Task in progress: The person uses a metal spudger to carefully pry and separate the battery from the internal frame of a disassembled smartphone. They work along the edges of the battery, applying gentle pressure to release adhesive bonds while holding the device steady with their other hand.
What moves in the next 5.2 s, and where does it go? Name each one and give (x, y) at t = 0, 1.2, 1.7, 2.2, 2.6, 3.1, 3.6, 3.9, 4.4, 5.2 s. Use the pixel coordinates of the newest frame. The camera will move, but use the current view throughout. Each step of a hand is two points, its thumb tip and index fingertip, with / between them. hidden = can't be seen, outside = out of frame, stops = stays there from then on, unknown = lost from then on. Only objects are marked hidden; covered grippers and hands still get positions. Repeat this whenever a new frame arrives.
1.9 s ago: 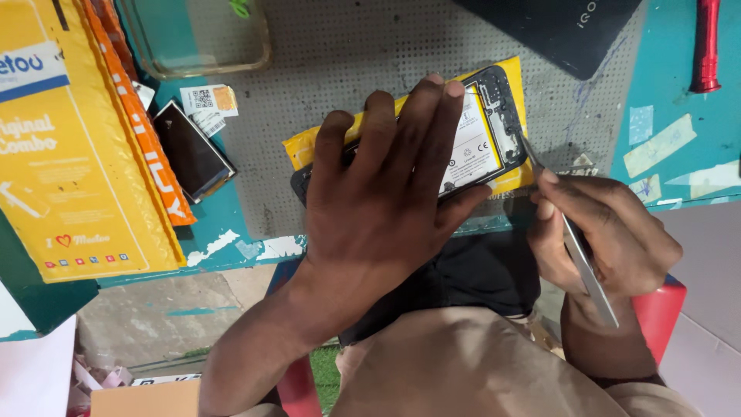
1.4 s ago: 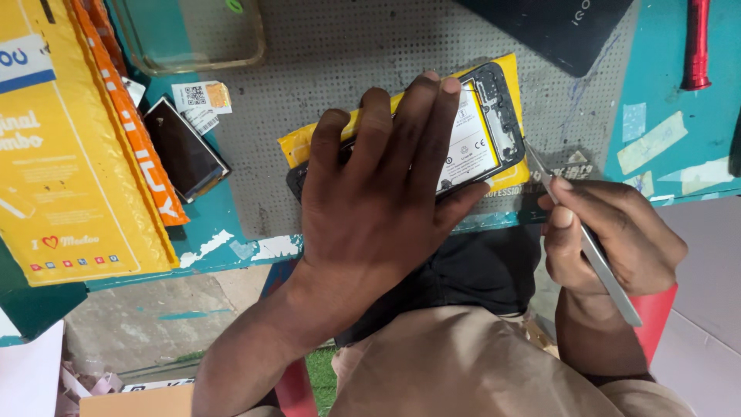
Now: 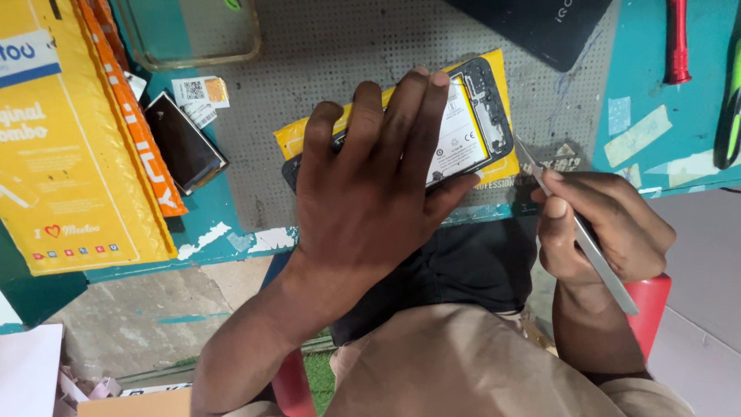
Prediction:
metal tweezers: (578, 228) (564, 215) (564, 217) (544, 209) (587, 206) (563, 219) (552, 220) (556, 218) (548, 216) (590, 230)
left hand: (473, 168)/(428, 78) (472, 176)/(429, 83) (472, 185)/(428, 93) (474, 192)/(433, 93) (469, 192)/(433, 93) (467, 188)/(426, 97) (464, 183)/(429, 90) (464, 185)/(428, 91) (466, 184)/(431, 88) (487, 196)/(465, 125)
right hand: (547, 181)/(548, 170) (534, 167)/(539, 153) (536, 165)/(538, 146) (522, 165)/(523, 147) (549, 174)/(570, 149) (531, 194)/(556, 173) (525, 194)/(542, 174) (527, 185)/(536, 167) (520, 175)/(534, 160) (559, 202)/(577, 183)

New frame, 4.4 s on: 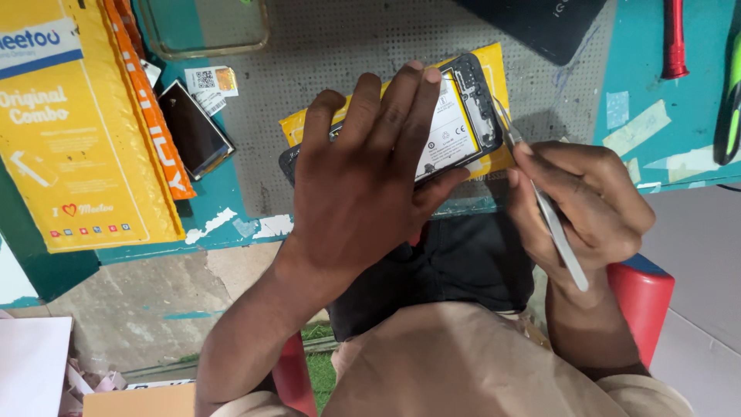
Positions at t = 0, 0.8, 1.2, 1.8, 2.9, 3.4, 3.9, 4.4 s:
metal tweezers: (542, 199) (584, 214) (619, 225) (631, 226) (555, 200) (558, 194) (559, 203) (554, 199)
left hand: (462, 168)/(427, 71) (481, 177)/(458, 105) (529, 182)/(543, 166) (488, 159)/(490, 156) (472, 174)/(441, 71) stops
right hand: (515, 161)/(528, 144) (553, 186)/(570, 167) (597, 209)/(606, 183) (622, 233)/(613, 189) (522, 166)/(542, 153) (527, 158)/(546, 145) (527, 167)/(547, 153) (523, 164)/(540, 153)

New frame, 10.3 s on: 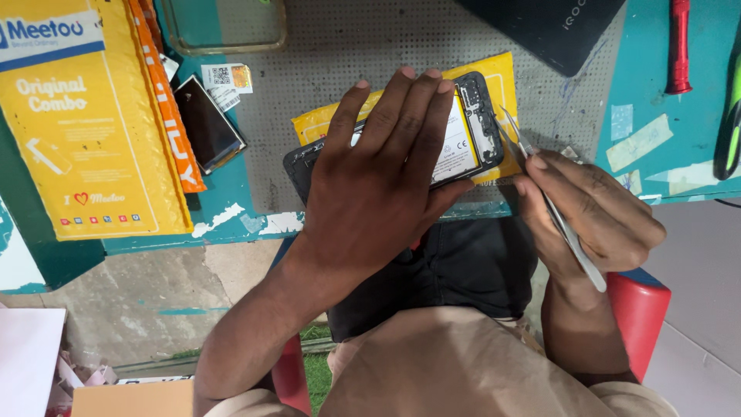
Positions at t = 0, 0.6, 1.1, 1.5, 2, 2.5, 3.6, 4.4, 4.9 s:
metal tweezers: (552, 206) (557, 210) (551, 209) (550, 207) (552, 202) (619, 123) (591, 83) (606, 155) (550, 205)
left hand: (471, 185)/(441, 89) (471, 186)/(441, 89) (472, 186)/(441, 91) (471, 186)/(441, 91) (468, 187)/(441, 91) (465, 177)/(439, 78) (455, 179)/(431, 81) (466, 157)/(440, 68) (456, 176)/(436, 78)
right hand: (521, 165)/(539, 155) (527, 172)/(545, 163) (521, 171)/(541, 162) (519, 169)/(539, 162) (521, 166)/(540, 153) (560, 126)/(550, 94) (533, 67)/(543, 64) (638, 193)/(595, 109) (538, 185)/(548, 155)

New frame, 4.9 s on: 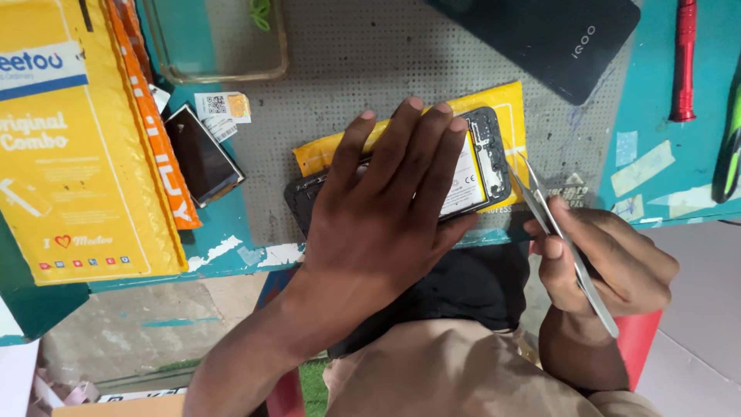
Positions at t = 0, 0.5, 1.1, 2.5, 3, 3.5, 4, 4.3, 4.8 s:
metal tweezers: (565, 247) (561, 241) (562, 240) (558, 240) (541, 236) (549, 242) (546, 242) (542, 243) (530, 239)
left hand: (470, 217)/(453, 124) (462, 216)/(449, 123) (464, 215)/(448, 123) (467, 218)/(453, 133) (471, 219)/(452, 132) (471, 216)/(451, 137) (473, 222)/(453, 137) (473, 225)/(453, 142) (478, 227)/(451, 143)
right hand: (553, 227)/(562, 195) (543, 219)/(556, 190) (545, 220)/(558, 190) (538, 205)/(547, 180) (523, 200)/(532, 179) (533, 209)/(544, 185) (528, 204)/(535, 184) (526, 204)/(530, 185) (515, 200)/(521, 181)

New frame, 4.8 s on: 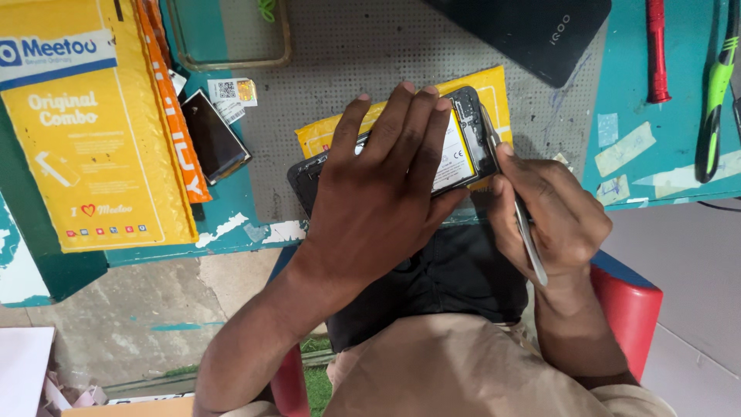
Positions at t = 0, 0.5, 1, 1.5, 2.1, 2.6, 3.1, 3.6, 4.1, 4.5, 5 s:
metal tweezers: (516, 199) (535, 199) (536, 200) (542, 191) (544, 192) (545, 192) (566, 186) (543, 213) (534, 210) (533, 202) (536, 212)
right hand: (501, 164)/(505, 144) (521, 169)/(529, 146) (514, 168)/(524, 145) (517, 159)/(525, 133) (528, 164)/(535, 136) (533, 163)/(544, 133) (553, 163)/(563, 132) (525, 184)/(533, 162) (515, 177)/(525, 160) (514, 169)/(522, 148) (516, 181)/(528, 161)

